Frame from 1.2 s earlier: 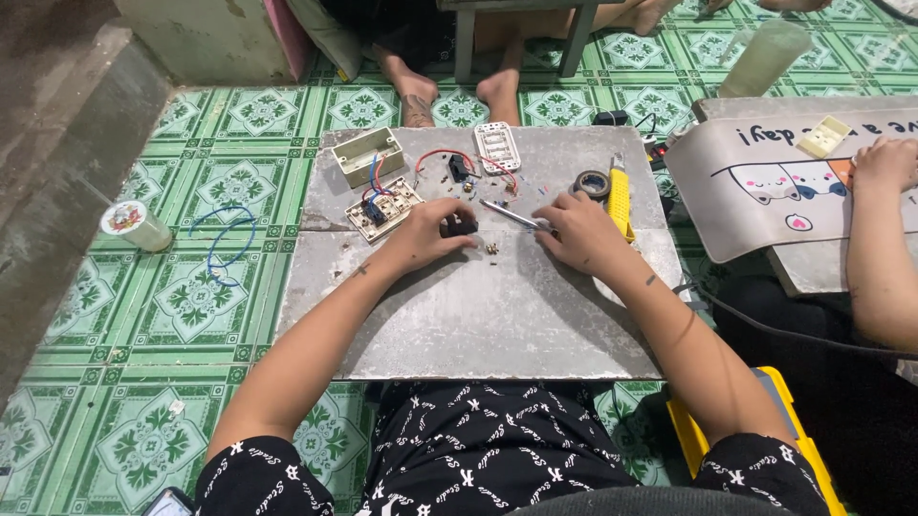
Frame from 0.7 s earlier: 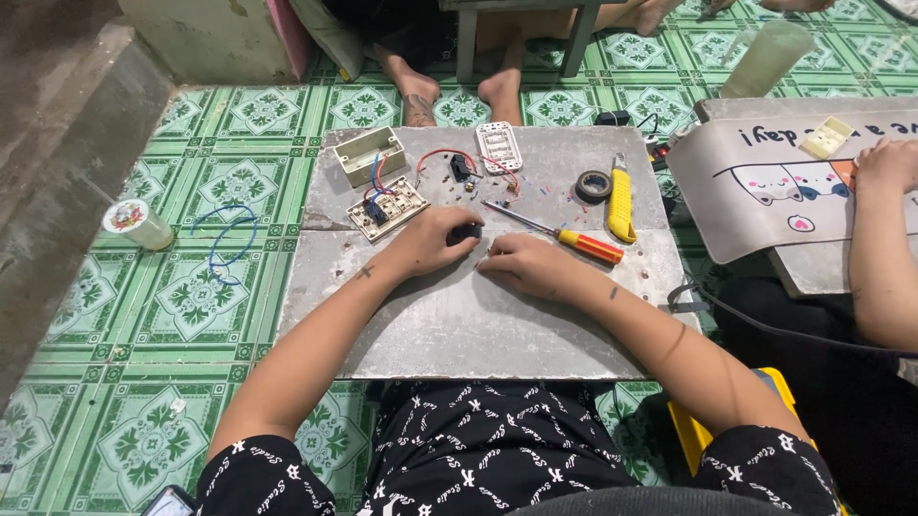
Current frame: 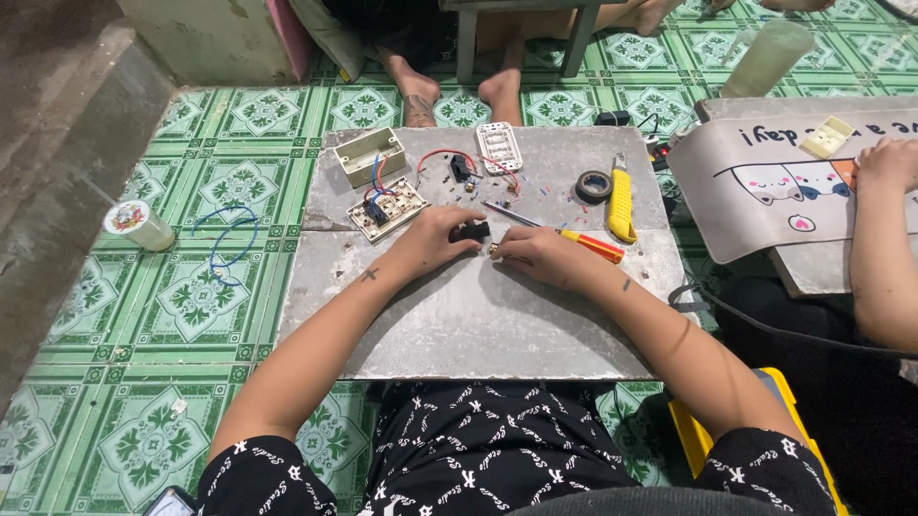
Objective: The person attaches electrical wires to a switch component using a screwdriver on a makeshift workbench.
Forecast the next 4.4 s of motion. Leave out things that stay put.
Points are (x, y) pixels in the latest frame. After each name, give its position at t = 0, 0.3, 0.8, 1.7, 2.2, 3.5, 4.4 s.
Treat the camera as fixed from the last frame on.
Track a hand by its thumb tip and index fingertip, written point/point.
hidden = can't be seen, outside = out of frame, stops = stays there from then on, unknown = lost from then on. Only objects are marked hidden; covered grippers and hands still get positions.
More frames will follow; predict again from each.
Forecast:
red and yellow screwdriver: (565, 234) (565, 234) (565, 234) (565, 234) (565, 234) (507, 232) (512, 224)
white switch plate with red and blue wires: (387, 209) (387, 209) (387, 209) (422, 216) (443, 238) (463, 253) (461, 253)
small black switch module: (470, 231) (483, 232) (476, 225) (471, 214) (470, 208) hidden (470, 204)
left hand: (482, 244)/(485, 215) (476, 236)/(482, 216) (427, 184)/(433, 156) (433, 238)/(438, 188) (451, 243)/(455, 220) (477, 220)/(487, 199) (461, 211)/(470, 195)
right hand: (504, 265)/(493, 259) (497, 271)/(489, 262) (491, 273)/(477, 257) (473, 281)/(458, 246) (481, 268)/(467, 230) (517, 248)/(499, 227) (515, 240)/(503, 214)

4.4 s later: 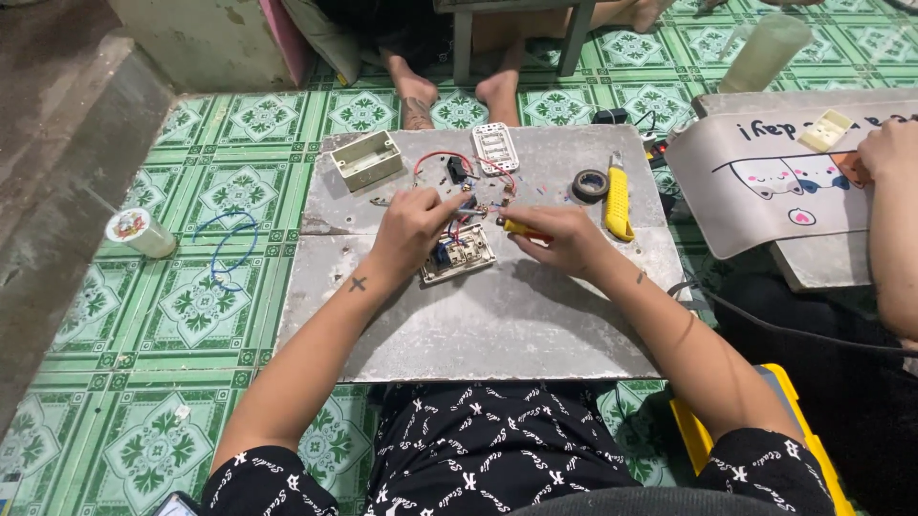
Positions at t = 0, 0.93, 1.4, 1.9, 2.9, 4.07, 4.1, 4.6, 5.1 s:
red and yellow screwdriver: (508, 224) (504, 223) (501, 226) (501, 225) (566, 123) (562, 193) (569, 191) (533, 181) (507, 183)
white switch plate with red and blue wires: (458, 254) (458, 256) (461, 258) (457, 261) (457, 264) (485, 263) stops
left hand: (457, 212)/(466, 196) (461, 217)/(477, 203) (466, 224)/(482, 209) (474, 227)/(484, 211) (450, 220)/(446, 224) (459, 266)/(480, 197) (459, 261)/(479, 196) (473, 275)/(486, 235) (472, 277)/(480, 235)
right hand: (511, 239)/(498, 214) (513, 236)/(504, 208) (509, 233)/(501, 222) (516, 225)/(503, 221) (553, 86)/(582, 13) (570, 177)/(565, 158) (581, 174)/(576, 153) (534, 169)/(537, 158) (520, 166)/(520, 153)

